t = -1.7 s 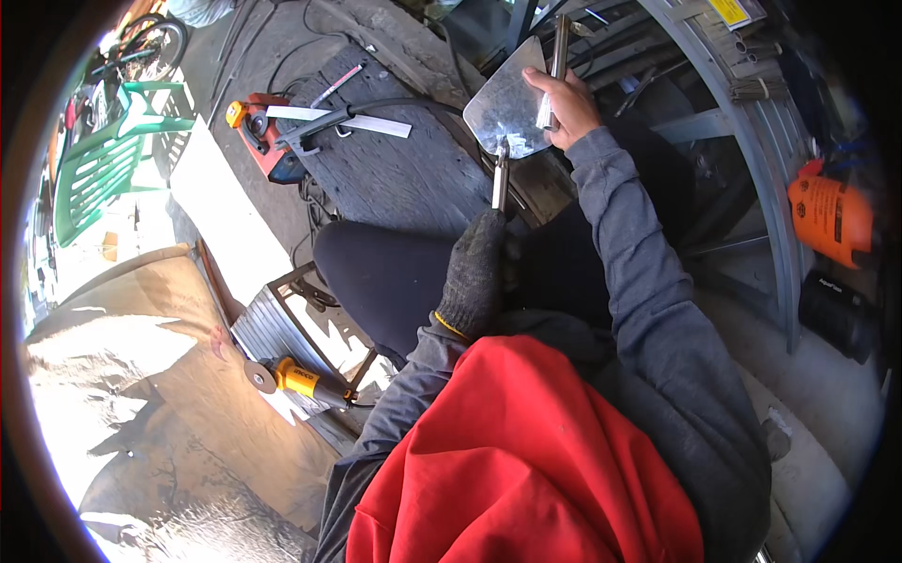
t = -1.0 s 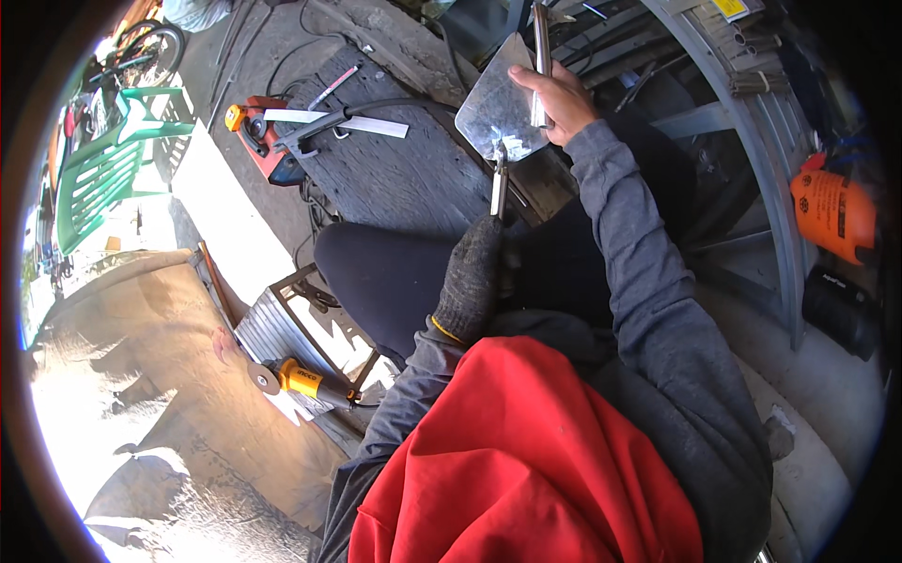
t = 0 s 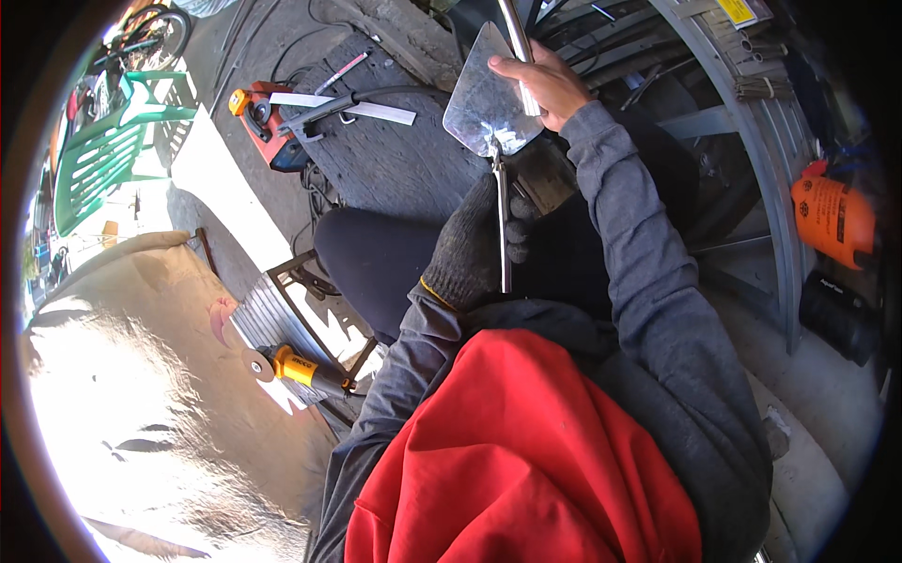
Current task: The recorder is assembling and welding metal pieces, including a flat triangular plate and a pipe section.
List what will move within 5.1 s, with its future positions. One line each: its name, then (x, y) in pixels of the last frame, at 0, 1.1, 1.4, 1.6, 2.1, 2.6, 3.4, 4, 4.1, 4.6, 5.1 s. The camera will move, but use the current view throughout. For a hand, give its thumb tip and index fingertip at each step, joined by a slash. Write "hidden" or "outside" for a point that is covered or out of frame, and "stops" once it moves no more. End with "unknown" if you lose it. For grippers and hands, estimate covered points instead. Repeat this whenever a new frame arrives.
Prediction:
triangular steel trowel blade: (489, 99) (486, 102) (488, 103) (497, 113) (509, 155) (518, 186) (500, 188) (500, 222) (501, 224) (494, 227) (522, 189)
short steel pipe with slotted end: (503, 229) (503, 232) (492, 235) (462, 245) (451, 224) (462, 237) (467, 235) (459, 254) (460, 255) (460, 255) (473, 239)
hammer with steel tube handle: (519, 46) (513, 49) (514, 42) (521, 51) (588, 98) (599, 144) (569, 141) (560, 138) (558, 142) (551, 146) (571, 103)
left hand: (488, 191)/(514, 181) (488, 189)/(507, 180) (482, 192)/(507, 183) (471, 207)/(485, 194) (431, 243)/(456, 218) (449, 266)/(475, 231) (487, 252)/(491, 226) (482, 268)/(484, 244) (484, 269)/(486, 246) (485, 269)/(487, 245) (493, 258)/(481, 229)
right hand: (491, 61)/(497, 62) (485, 66)/(485, 58) (488, 66)/(490, 61) (499, 74)/(500, 66) (530, 123)/(531, 79) (523, 215)/(539, 95) (507, 191)/(525, 111) (497, 276)/(508, 145) (502, 281)/(510, 144) (499, 277)/(516, 134) (519, 198)/(547, 122)

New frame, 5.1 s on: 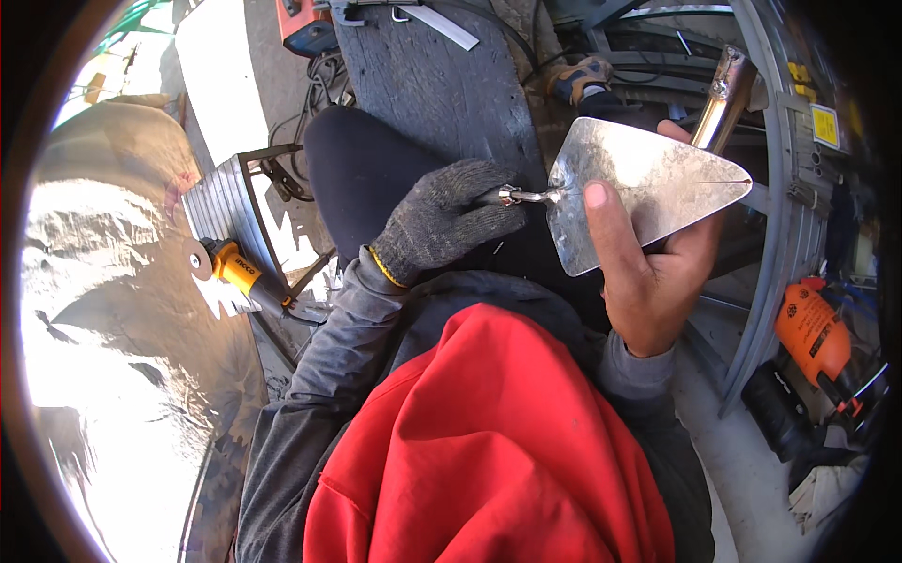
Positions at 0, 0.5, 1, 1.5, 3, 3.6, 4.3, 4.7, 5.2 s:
triangular steel trowel blade: (634, 187) (628, 165) (579, 171) (581, 177) (488, 82) stops
short steel pipe with slotted end: (498, 196) (501, 210) (458, 232) (454, 261) (555, 117) (557, 129) (535, 137) (529, 128) (528, 130)
hammer with steel tube handle: (709, 134) (713, 98) (674, 86) (686, 78) (635, 128) (601, 157) (579, 152) (573, 120) (556, 136)
left hand: (513, 225)/(509, 189) (512, 235)/(500, 194) (460, 258)/(444, 220) (479, 293)/(461, 245) (570, 133)/(567, 114) (571, 139)/(555, 129) (526, 149)/(527, 125) (522, 145)/(520, 123) (518, 141)/(512, 120)
right hand: (609, 189)/(667, 130) (656, 158)/(668, 121) (617, 148)/(620, 119) (630, 157)/(632, 94) (625, 148)/(621, 133) (594, 190)/(608, 168) (573, 168)/(573, 171) (576, 150)/(582, 136) (565, 159)/(570, 153)

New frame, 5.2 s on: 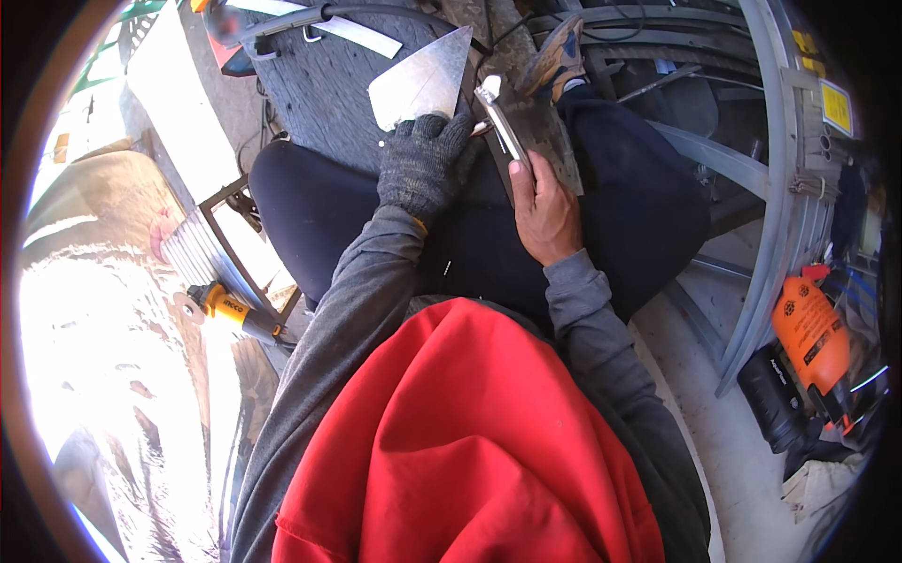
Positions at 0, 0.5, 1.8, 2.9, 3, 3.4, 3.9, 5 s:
short steel pipe with slotted end: (478, 129) (472, 142) (465, 152) (463, 147) (460, 156) (461, 149) (452, 134) (450, 135)
hammer with steel tube handle: (507, 137) (520, 152) (557, 142) (493, 151) (506, 142) (550, 151) (515, 124) (550, 127)
left hand: (468, 145)/(459, 122) (467, 158)/(457, 138) (459, 172)/(441, 162) (453, 174)/(437, 164) (450, 172)/(434, 163) (454, 175)/(438, 164) (447, 156)/(429, 149) (449, 157)/(431, 150)
right hand: (518, 165)/(527, 152) (531, 183)/(535, 172) (536, 182)/(543, 169) (520, 180)/(529, 170) (509, 182)/(518, 172) (527, 179)/(531, 179) (525, 157)/(530, 142) (524, 161)/(528, 158)

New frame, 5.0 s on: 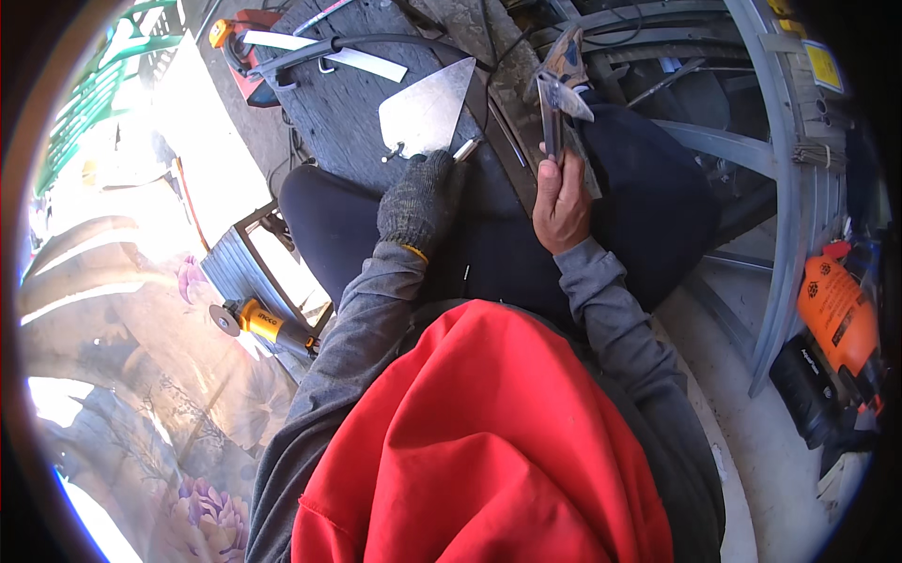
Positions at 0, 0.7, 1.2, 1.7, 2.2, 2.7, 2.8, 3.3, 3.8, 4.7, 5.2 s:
short steel pipe with slotted end: (464, 151) (464, 149) (472, 159) (469, 149) (468, 150) (470, 153) (466, 152) (468, 147) (468, 152) (450, 176) (427, 221)
hammer with steel tube handle: (552, 134) (498, 151) (518, 141) (551, 140) (505, 154) (527, 140) (495, 155) (498, 149) (511, 145) (522, 137) (472, 176)
left hand: (465, 171)/(449, 166) (466, 173)/(446, 165) (465, 177)/(453, 161) (456, 165)/(445, 159) (456, 169)/(444, 165) (459, 169)/(447, 163) (458, 167)/(446, 164) (459, 167)/(447, 163) (458, 169)/(447, 162) (465, 199)/(464, 171) (447, 224)/(435, 190)
right hand: (532, 167)/(537, 166) (511, 171)/(522, 169) (524, 164)/(532, 166) (539, 169)/(545, 153) (516, 171)/(525, 166) (516, 170)/(525, 168) (508, 176)/(520, 176) (520, 169)/(528, 168) (508, 175)/(521, 176) (524, 159)/(532, 163) (497, 188)/(502, 168)

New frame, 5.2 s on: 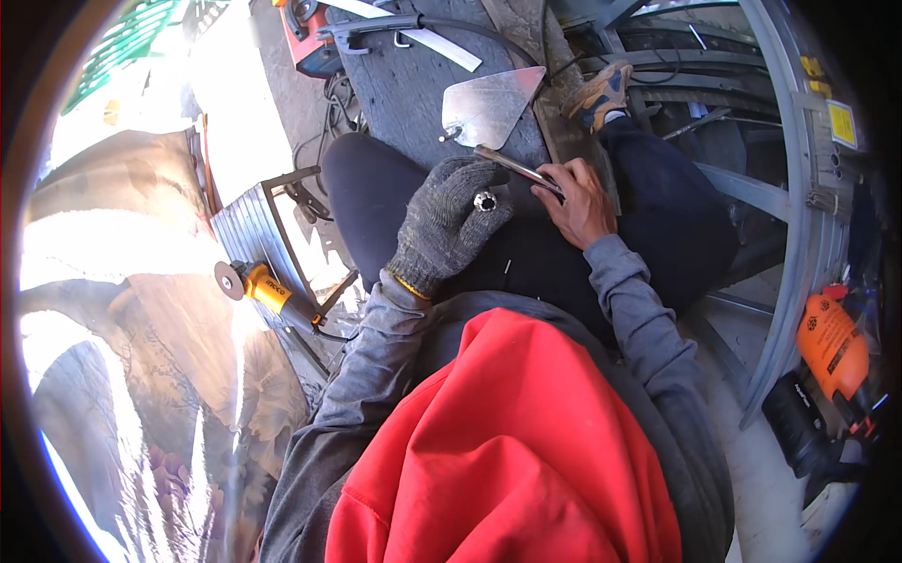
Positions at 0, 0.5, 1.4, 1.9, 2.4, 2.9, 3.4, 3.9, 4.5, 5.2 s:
triangular steel trowel blade: (488, 108) (488, 108) (488, 108) (488, 108) (488, 108) (546, 89) (725, 175) (737, 204) (807, 367) (609, 98)
short steel pipe with slotted end: (483, 203) (497, 182) (528, 157) (492, 146) (385, 126) (425, 160) (497, 213) (489, 215) (498, 237) (506, 136)
hammer with steel tube handle: (524, 172) (527, 179) (607, 148) (549, 152) (532, 204) stops
left hand: (504, 209)/(497, 174) (503, 200)/(495, 163) (536, 168)/(510, 161) (494, 164)/(480, 143) (402, 146)/(398, 129) (433, 185)/(417, 140) (526, 257)/(511, 164) (528, 251)/(487, 179) (570, 269)/(506, 196) (547, 138)/(528, 120)
right hand: (540, 190)/(547, 173) (545, 187)/(553, 172) (582, 175)/(582, 180) (553, 177)/(561, 166) (531, 118)/(546, 116) (583, 73)/(592, 59) (835, 197)/(853, 161) (755, 214)/(787, 139) unknown

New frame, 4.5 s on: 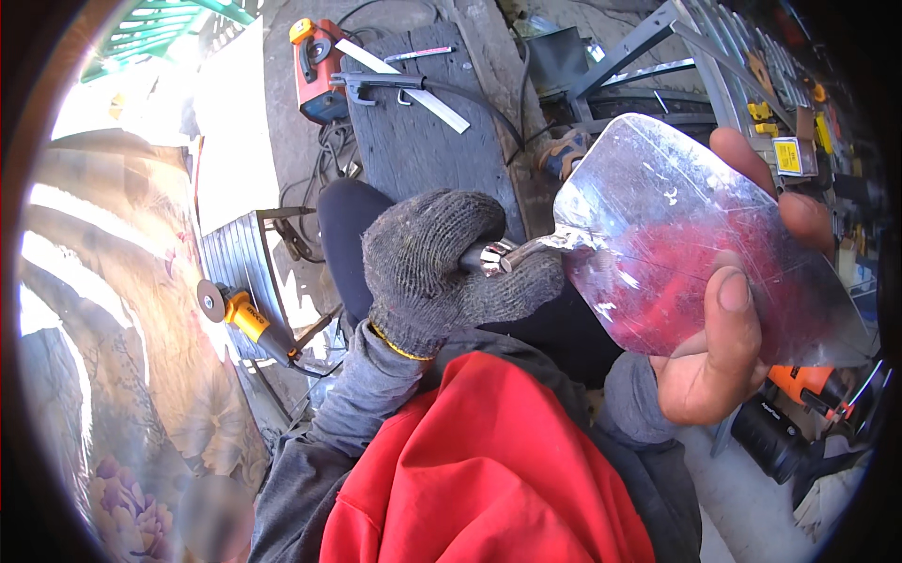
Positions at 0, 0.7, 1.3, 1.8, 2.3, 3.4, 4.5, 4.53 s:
triangular steel trowel blade: (698, 246) (574, 154) (508, 144) (509, 139) hidden (484, 154) (519, 126) (514, 124)
short steel pipe with slotted end: (488, 258) (488, 190) (485, 203) (495, 202) (522, 201) (482, 196) (500, 205) (499, 203)
left hand: (543, 284)/(495, 226) (523, 193)/(508, 178) (499, 218)/(501, 191) (499, 223)/(494, 176) (555, 147)/(578, 100) (477, 149)/(511, 107) (509, 182)/(540, 146) (513, 184)/(545, 147)
right hand: (728, 299)/(793, 168) (566, 156)/(557, 121) (508, 168)/(506, 129) (507, 158)/(510, 147) (518, 152)/(512, 124) (473, 204)/(485, 194) (492, 210)/(500, 199) (492, 211)/(500, 200)

